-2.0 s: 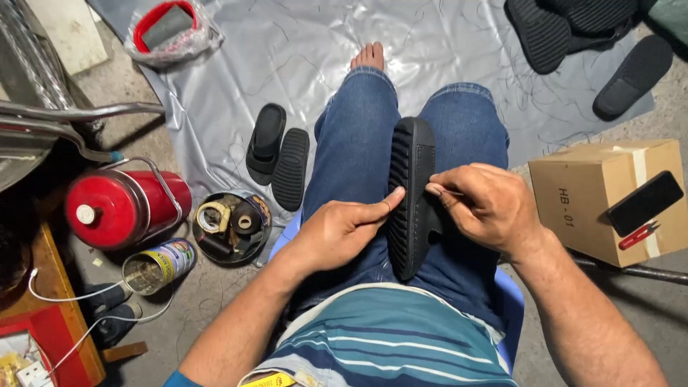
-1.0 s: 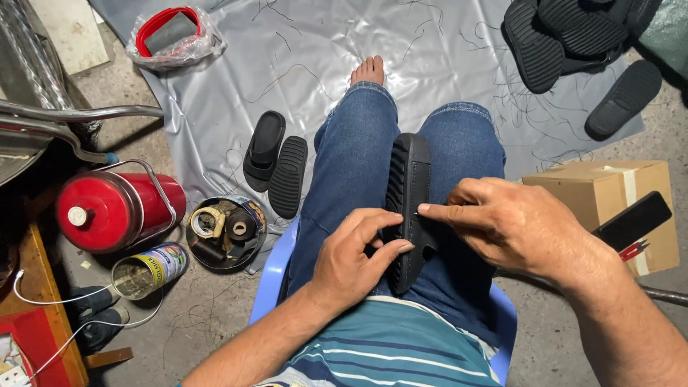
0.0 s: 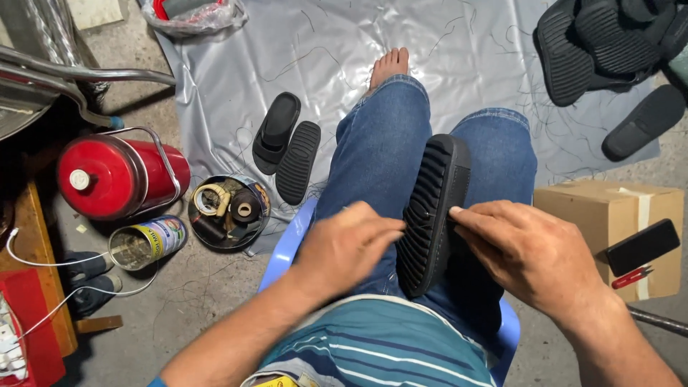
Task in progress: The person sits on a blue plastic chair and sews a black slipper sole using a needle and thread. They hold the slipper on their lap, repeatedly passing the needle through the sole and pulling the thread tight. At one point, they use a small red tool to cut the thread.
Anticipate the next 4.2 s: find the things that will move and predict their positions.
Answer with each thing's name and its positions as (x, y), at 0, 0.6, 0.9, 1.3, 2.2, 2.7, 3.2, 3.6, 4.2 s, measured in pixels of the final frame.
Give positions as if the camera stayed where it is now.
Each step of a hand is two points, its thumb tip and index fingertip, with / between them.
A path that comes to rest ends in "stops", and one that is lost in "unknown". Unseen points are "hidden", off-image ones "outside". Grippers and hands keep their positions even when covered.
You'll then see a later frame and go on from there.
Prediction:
black slipper: (433, 215) (437, 214) (435, 215) (439, 219) (437, 224) (440, 230) (447, 230) (439, 226) (428, 237)
sewing awl needle: (425, 214) hidden hidden hidden (452, 249) (465, 235) (479, 220) (474, 216) (464, 251)
small white bobbin of black thread: hidden hidden hidden hidden (398, 226) (398, 241) (397, 257) (386, 255) (375, 252)
left hand: (398, 237)/(402, 225) (415, 222)/(432, 195) (404, 230)/(455, 193) (452, 229)/(460, 219) (431, 254)/(438, 244) (401, 236)/(410, 202) (436, 282)/(442, 220) (414, 231)/(427, 201) (430, 298)/(414, 230)
right hand: (466, 238)/(453, 212) (469, 239)/(450, 212) (525, 252)/(472, 210) (534, 247)/(487, 214) (458, 243)/(456, 229) (553, 221)/(554, 203) (462, 211)/(463, 203) (458, 206)/(459, 204) (450, 249)/(453, 243)

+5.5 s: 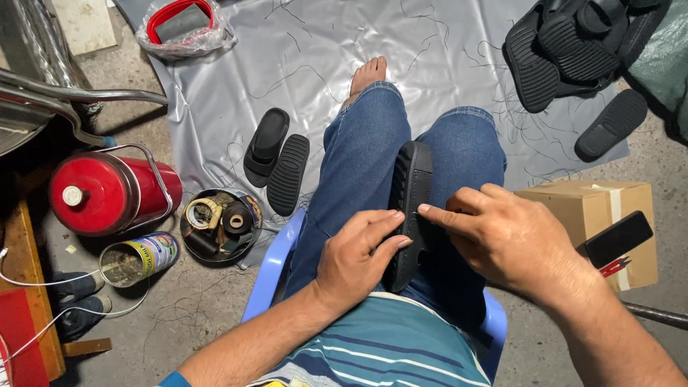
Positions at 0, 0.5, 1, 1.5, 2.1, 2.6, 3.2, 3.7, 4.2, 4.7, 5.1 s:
black slipper: (410, 216) (411, 210) (410, 212) (413, 213) (418, 215) (417, 213) (420, 214) (424, 214) (421, 214) stops
sewing awl needle: (420, 217) (435, 202) (406, 206) (430, 209) (458, 212) (432, 229) (448, 212) (462, 196) (444, 201) (428, 205) (419, 201)
small white bobbin of black thread: hidden (383, 237) hidden hidden hidden (379, 224) hidden hidden (273, 155) (308, 178) (338, 198)
left hand: (405, 239)/(401, 215) (418, 243)/(417, 216) (360, 234)/(368, 229) (395, 221)/(406, 195) (422, 219)/(429, 208) (409, 247)/(412, 243) (387, 232)/(394, 195) (414, 267)/(411, 194) (277, 151)/(298, 165) (415, 230)/(410, 204) (412, 227)/(412, 209)
right hand: (452, 233)/(422, 209) (439, 217)/(428, 203) (442, 222)/(428, 207) (442, 227)/(424, 208) (496, 245)/(461, 201) (440, 234)/(435, 221) (457, 231)/(460, 187) (447, 197)/(440, 186) (497, 228)/(474, 193) (462, 222)/(429, 196) (458, 225)/(428, 198)

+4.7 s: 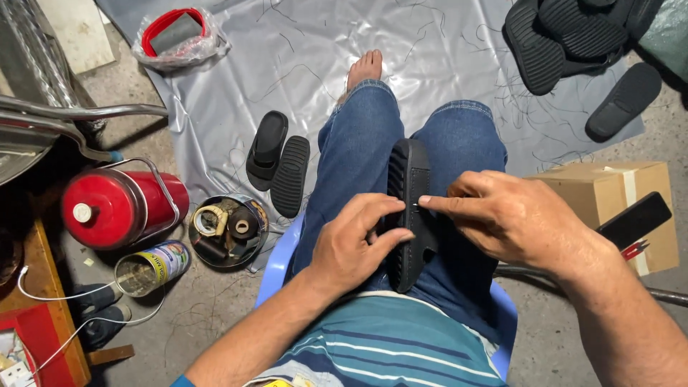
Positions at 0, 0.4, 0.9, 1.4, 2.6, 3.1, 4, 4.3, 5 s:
sewing awl needle: (421, 206) (412, 203) (400, 200) (400, 201) (462, 221) (440, 214) (460, 206) (450, 194) (463, 204)
small white bobbin of black thread: (299, 187) (330, 205) (371, 229) (359, 226) hidden hidden (334, 198) hidden hidden
left hand: (408, 234)/(402, 208) (406, 230)/(404, 212) (408, 229)/(406, 211) (394, 226)/(401, 225) (424, 212)/(425, 212) (415, 243)/(412, 237) (378, 225)/(387, 202) (343, 308)/(368, 313) (362, 216)/(375, 193)
right hand: (457, 222)/(422, 198) (453, 226)/(422, 199) (428, 210)/(424, 202) (440, 218)/(420, 199) (463, 241)/(442, 182) (437, 219)/(443, 207) (451, 209)/(450, 200) (436, 188)/(437, 180) (448, 206)/(444, 197)

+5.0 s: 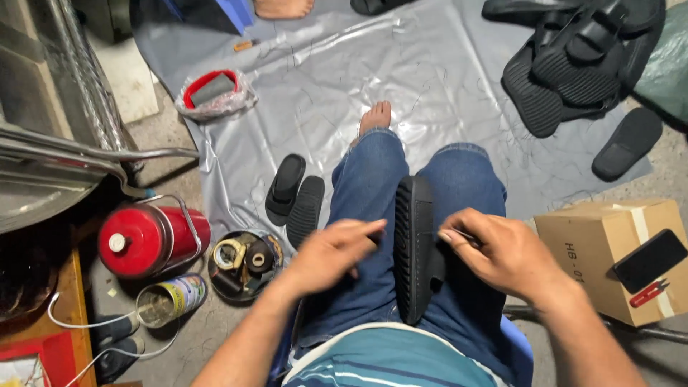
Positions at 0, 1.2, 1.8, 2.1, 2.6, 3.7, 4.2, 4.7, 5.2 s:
black slipper: (415, 249) (410, 242) (411, 243) (410, 240) (405, 234) (412, 242) (414, 246) (418, 246) (420, 250)
left hand: (370, 244)/(382, 223) (411, 248)/(401, 222) (408, 244)/(407, 231) (410, 249)/(407, 230) (401, 252)/(393, 229) (398, 247)/(412, 240) (389, 242)/(424, 204) (426, 237)/(429, 212) (415, 227)/(418, 226)
right hand: (449, 235)/(444, 228) (455, 243)/(420, 224) (460, 248)/(425, 222) (448, 244)/(423, 220) (444, 241)/(414, 225) (446, 251)/(422, 227) (442, 249)/(420, 220) (493, 240)/(457, 207) (484, 238)/(448, 210)

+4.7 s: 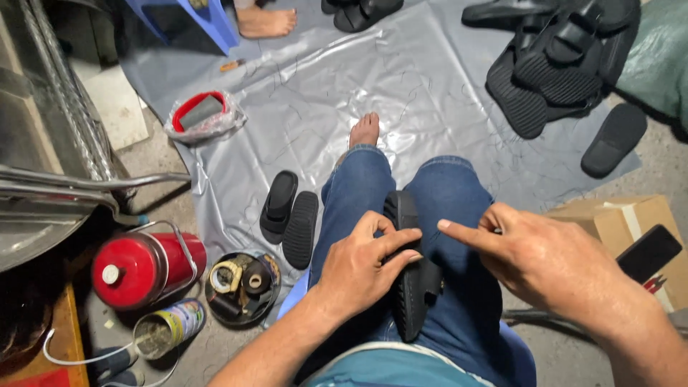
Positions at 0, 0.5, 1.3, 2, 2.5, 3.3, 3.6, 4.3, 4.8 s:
sewing awl needle: hidden hidden (438, 259) (446, 238) (444, 240) (417, 239) (416, 240) (405, 239) (397, 237)
left hand: (416, 256)/(417, 231) (404, 247)/(407, 245) (406, 284)/(407, 280) (368, 344)/(379, 351) (375, 267)/(391, 246) (405, 262)/(395, 241) (404, 263)/(393, 240) (409, 263)/(403, 242) (395, 270)/(396, 253)
right hand: (482, 255)/(444, 224) (473, 253)/(436, 227) (434, 271)/(446, 269) (431, 239)/(427, 232) (434, 241)/(422, 232) (444, 248)/(415, 232) (451, 249)/(413, 232) (431, 242)/(417, 230) (427, 245)/(418, 234)

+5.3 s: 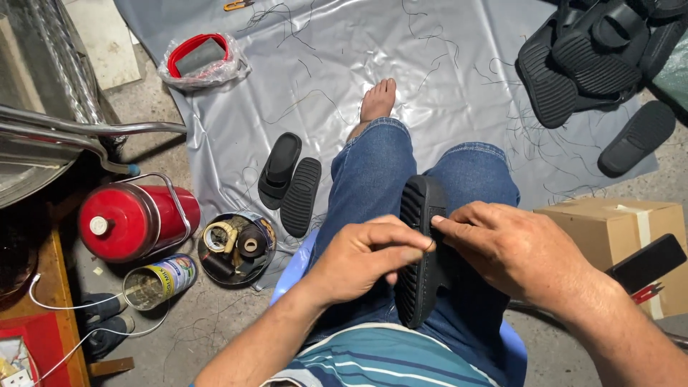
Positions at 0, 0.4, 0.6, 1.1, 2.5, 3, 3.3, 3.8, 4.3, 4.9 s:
sewing awl needle: hidden hidden hidden (498, 243) (454, 225) (476, 241) (456, 225) (437, 221) (431, 220) (423, 219)
small white bobbin of black thread: hidden hidden hidden hidden (386, 260) (316, 213) (281, 190) (390, 254) (387, 245) hidden
left hand: (418, 253)/(430, 244) (397, 245)/(437, 210) (396, 235)/(434, 211) (441, 236)/(447, 232) (420, 285)/(423, 226) (365, 234)/(383, 218) (345, 204)/(347, 188) (424, 251)/(414, 227) (425, 249)/(422, 228) (405, 245)/(407, 228)
right hand: (457, 249)/(436, 221) (458, 251)/(434, 220) (535, 243)/(491, 197) (485, 261)/(485, 178) (447, 221)/(437, 213) (460, 262)/(449, 229) (498, 247)/(461, 221) (477, 237)/(436, 215) (471, 241)/(439, 213) (452, 232)/(442, 215)

